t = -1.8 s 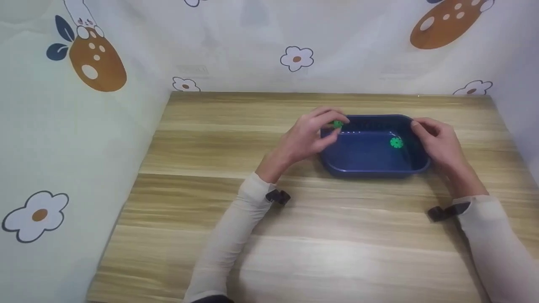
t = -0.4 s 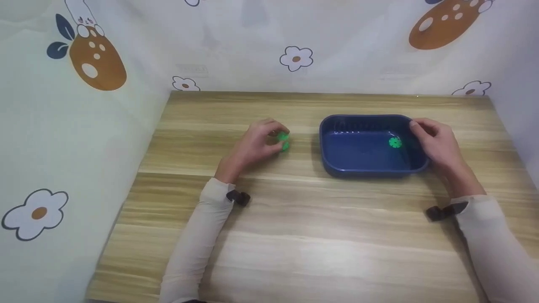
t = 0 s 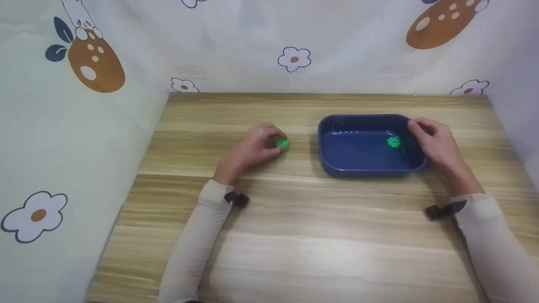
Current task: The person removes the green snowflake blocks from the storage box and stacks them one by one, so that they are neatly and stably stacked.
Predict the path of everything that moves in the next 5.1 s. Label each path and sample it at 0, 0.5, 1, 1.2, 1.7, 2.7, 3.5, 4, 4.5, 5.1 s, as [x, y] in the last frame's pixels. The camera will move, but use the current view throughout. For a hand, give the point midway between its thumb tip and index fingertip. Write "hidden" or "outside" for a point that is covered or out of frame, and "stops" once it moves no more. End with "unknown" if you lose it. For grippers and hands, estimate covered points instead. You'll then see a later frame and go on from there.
left hand: [282, 147] [281, 147] [282, 148] [282, 148] [282, 146] [293, 141] [339, 129] [373, 132] [388, 143] [393, 152]

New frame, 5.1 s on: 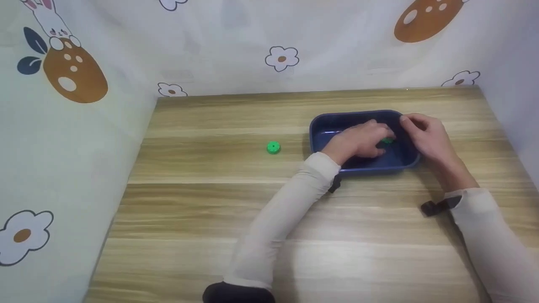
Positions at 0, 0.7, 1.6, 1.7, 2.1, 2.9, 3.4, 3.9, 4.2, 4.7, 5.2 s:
green snowflake block: [387, 139] [386, 149] [382, 148] [381, 148] [380, 145] [376, 128] [352, 120] [344, 126] [328, 127] [303, 126] [284, 129]
left hand: [387, 149] [381, 151] [379, 152] [378, 151] [380, 148] [377, 133] [352, 124] [346, 131] [330, 132] [304, 131] [286, 133]

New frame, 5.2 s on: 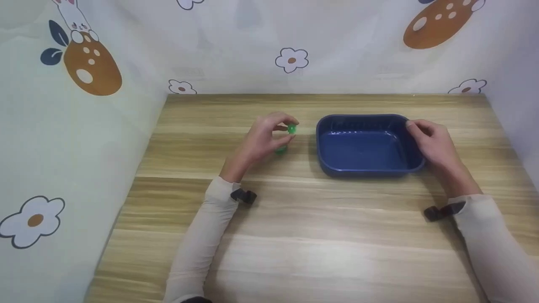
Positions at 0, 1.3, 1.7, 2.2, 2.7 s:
green snowflake block: [291, 129] [280, 145] stops
left hand: [293, 133] [281, 149] stops

